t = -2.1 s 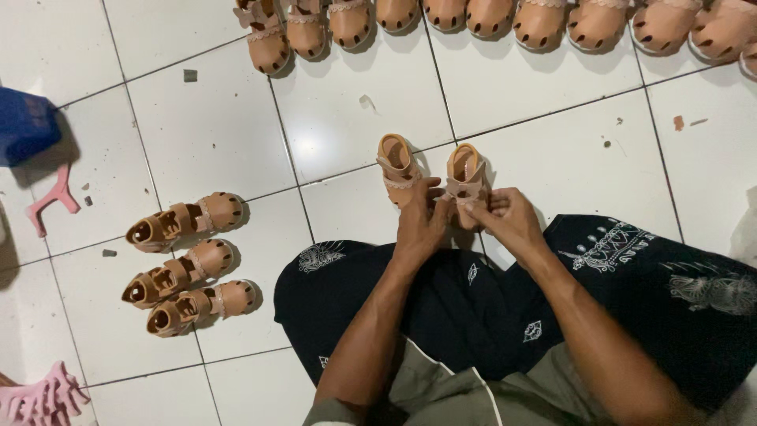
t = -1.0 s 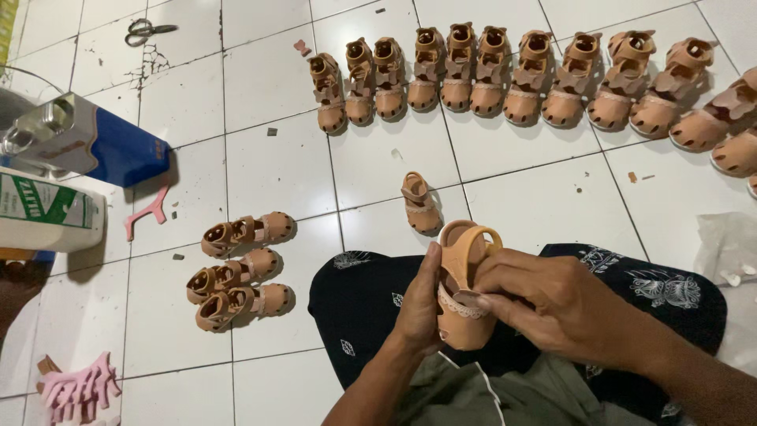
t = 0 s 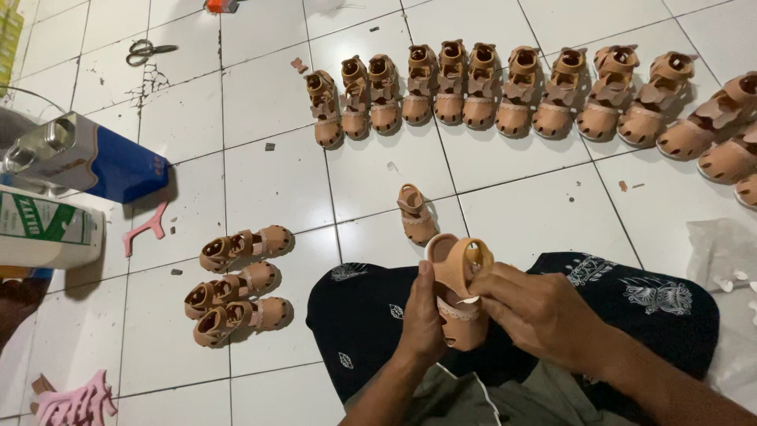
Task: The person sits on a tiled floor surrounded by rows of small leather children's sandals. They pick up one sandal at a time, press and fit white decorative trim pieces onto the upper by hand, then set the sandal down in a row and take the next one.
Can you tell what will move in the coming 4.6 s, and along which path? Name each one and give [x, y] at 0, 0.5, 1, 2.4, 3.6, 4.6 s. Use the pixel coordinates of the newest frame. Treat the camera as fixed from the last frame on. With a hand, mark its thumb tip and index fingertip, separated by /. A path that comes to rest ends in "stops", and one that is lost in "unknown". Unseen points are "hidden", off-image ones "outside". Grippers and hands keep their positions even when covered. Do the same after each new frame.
tan leather child's sandal: [460, 293] [452, 284] [475, 302] [472, 160] stops
tan leather child's sandal: [415, 214] [415, 214] [415, 214] [415, 214] [448, 236] [449, 229]
butterfly-shaped trim piece: [470, 298] [481, 295] [474, 295] [474, 152] stops
left hand: [423, 263]/[463, 263] [421, 286]/[436, 249] [438, 267]/[479, 265] [433, 257]/[415, 238] [445, 269]/[435, 233] [442, 254]/[432, 232]
right hand: [485, 306]/[472, 288] [469, 303]/[485, 260] [493, 300]/[487, 269] [513, 283]/[503, 271] [750, 272]/[749, 274] [482, 243]/[482, 229]

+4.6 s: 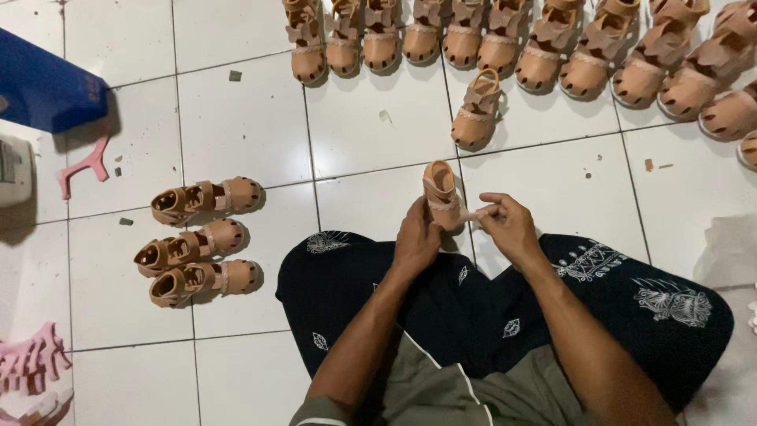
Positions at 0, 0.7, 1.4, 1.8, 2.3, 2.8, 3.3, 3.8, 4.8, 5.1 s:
tan leather child's sandal: [444, 196] [446, 196] [457, 214] [460, 213] [453, 206] [448, 204] [449, 205] [450, 208] stops
butterfly-shaped trim piece: [472, 215] [465, 215] [469, 215] [474, 217] [462, 217] [455, 225] [458, 221] [453, 216] [453, 215] [453, 208]
left hand: [432, 222]/[424, 195] [456, 199]/[427, 169] [426, 225]/[428, 210] [438, 203]/[462, 196] [442, 221]/[437, 210] [451, 225]/[446, 221] [448, 221]/[449, 214] [444, 216]/[437, 213] [440, 213]/[434, 209] [422, 207]/[428, 210]
right hand: [478, 213]/[479, 197] [469, 220]/[471, 201] [474, 214]/[482, 190] [483, 214]/[496, 189] [477, 215]/[487, 189] [462, 223]/[470, 201] [465, 222]/[461, 221] [465, 216]/[470, 213] [466, 216]/[471, 214] [459, 231]/[469, 226]

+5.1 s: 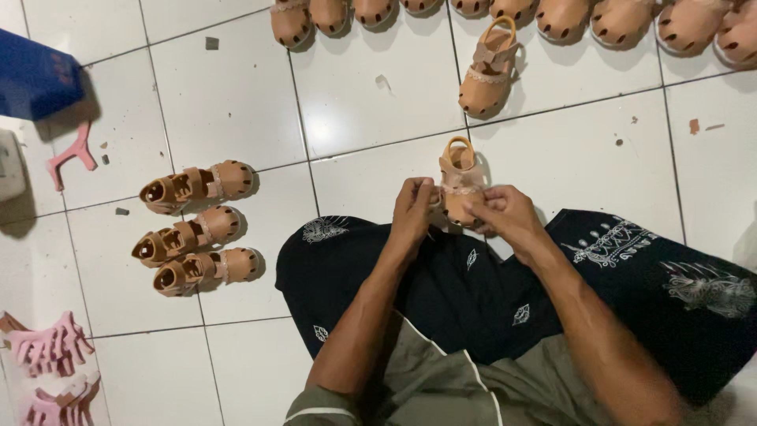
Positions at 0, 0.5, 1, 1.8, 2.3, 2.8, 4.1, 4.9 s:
tan leather child's sandal: [488, 71] [488, 71] [488, 71] [488, 71] [488, 71] [488, 71] [504, 188] [417, 314]
tan leather child's sandal: [461, 183] [462, 256] [472, 294] [477, 294] [471, 281] [473, 273] [398, 255] [348, 288]
butterfly-shaped trim piece: [494, 57] [494, 57] [494, 57] [494, 57] [494, 57] [494, 57] hidden [427, 316]
butterfly-shaped trim piece: [462, 180] [486, 269] [483, 322] [489, 319] [499, 312] [477, 265] [395, 259] hidden
left hand: [429, 180]/[435, 183] [420, 218]/[463, 215] [435, 239]/[473, 241] [438, 249]/[472, 247] [431, 284]/[449, 232] [436, 234]/[490, 237] [356, 229]/[404, 232] [324, 234]/[339, 246]
right hand: [469, 205]/[480, 198] [522, 304]/[513, 247] [488, 330]/[479, 304] [502, 318]/[491, 295] [492, 307]/[524, 243] [519, 289]/[523, 257] [509, 220]/[518, 174] [426, 333]/[421, 276]

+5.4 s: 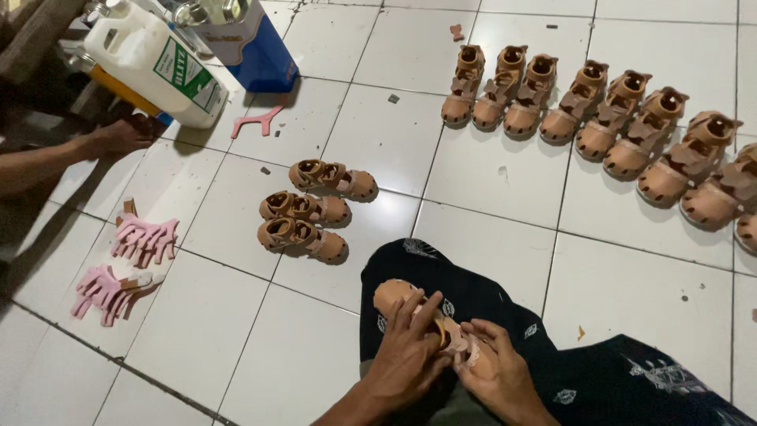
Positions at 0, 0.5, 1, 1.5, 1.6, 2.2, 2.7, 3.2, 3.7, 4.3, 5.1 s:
tan leather child's sandal: [470, 350] [438, 238] [404, 160] [410, 153] [413, 139] [426, 115] stops
tan leather child's sandal: [401, 304] [394, 183] [416, 128] [413, 114] [413, 103] [415, 80] stops
tan leather child's sandal: [349, 183] [349, 183] [349, 183] [349, 183] [349, 183] [349, 183] [349, 183] [479, 227] [523, 274] [558, 271] [556, 276]
tan leather child's sandal: [307, 175] [307, 175] [307, 175] [307, 175] [307, 175] [307, 175] [307, 175] [433, 194] [495, 234] [496, 240] [496, 244]
butterfly-shaped trim piece: [457, 341] [432, 224] [405, 153] [408, 145] [411, 131] [423, 103] stops
butterfly-shaped trim piece: hidden hidden [412, 128] [409, 115] [411, 103] [415, 76] stops
left hand: [452, 358]/[440, 347] [429, 228]/[420, 218] [402, 162]/[392, 128] [413, 178]/[395, 151] [419, 166]/[401, 138] [432, 149]/[417, 127] [344, 184]/[319, 165] [467, 217]/[454, 204] [485, 248]/[487, 215] [482, 267]/[480, 235] [492, 263]/[486, 217]
right hand: [455, 359]/[476, 320] [485, 270]/[509, 244] [486, 282]/[507, 256] [492, 282]/[513, 256] [491, 282]/[510, 257] [493, 289]/[515, 269] [494, 276]/[514, 252] [523, 261]/[546, 244] [524, 305]/[550, 267] [531, 288]/[569, 271] outside

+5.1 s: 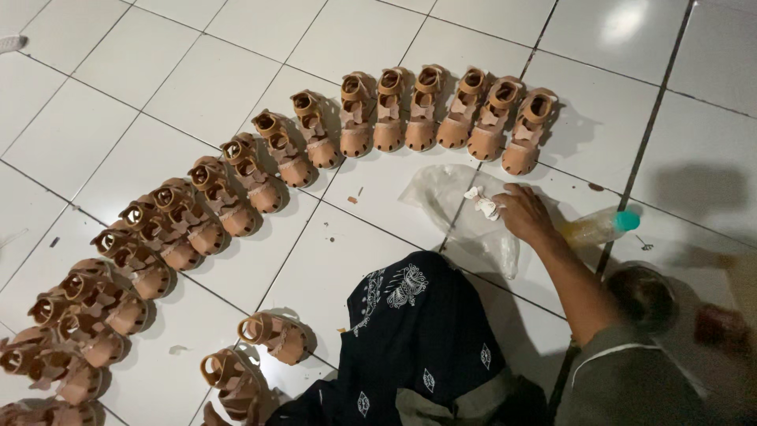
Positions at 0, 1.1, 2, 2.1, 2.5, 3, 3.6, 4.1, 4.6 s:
butterfly-shaped trim piece: [487, 208] [487, 208] [480, 208] [482, 207] [477, 202] [342, 276] [338, 287] [343, 285] [321, 315]
left hand: [257, 380]/[204, 377] [308, 370]/[280, 352] [311, 374]/[283, 353] [311, 373]/[283, 353] [307, 364]/[274, 352] [294, 353]/[281, 346] [267, 329]/[236, 333] [272, 333]/[245, 332] [280, 364]/[276, 358]
right hand: [497, 207]/[490, 194] [484, 217]/[493, 207] [489, 211]/[491, 207] [489, 214]/[492, 207] [474, 215]/[484, 211] [336, 286]/[332, 274] [327, 297]/[334, 287] [333, 295]/[339, 284] [317, 316]/[314, 306]

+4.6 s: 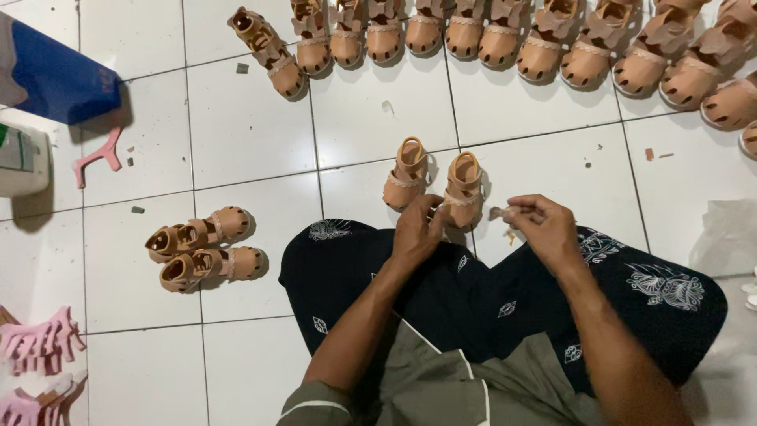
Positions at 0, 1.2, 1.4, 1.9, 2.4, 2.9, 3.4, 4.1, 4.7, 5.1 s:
tan leather child's sandal: [464, 191] [465, 194] [465, 194] [465, 194] [464, 196] [451, 229] [458, 282] [465, 294] [458, 294] [453, 274]
butterfly-shaped trim piece: [503, 214] [468, 202] [467, 201] [466, 200] [465, 202] [458, 216] [470, 289] [475, 295] [469, 291] [479, 278]
left hand: [444, 211]/[440, 203] [454, 199]/[446, 200] [455, 198]/[447, 199] [454, 197]/[448, 198] [448, 196]/[444, 196] [420, 202]/[458, 204] [430, 233]/[468, 237] [439, 245]/[475, 244] [431, 247]/[468, 254] [421, 255]/[440, 233]
right hand: [509, 213]/[511, 203] [476, 201]/[481, 202] [476, 198]/[482, 201] [477, 200]/[482, 201] [473, 208]/[482, 207] [472, 248]/[472, 239] [482, 305]/[475, 274] [479, 296]/[479, 285] [489, 304]/[483, 287] [473, 308]/[499, 247]

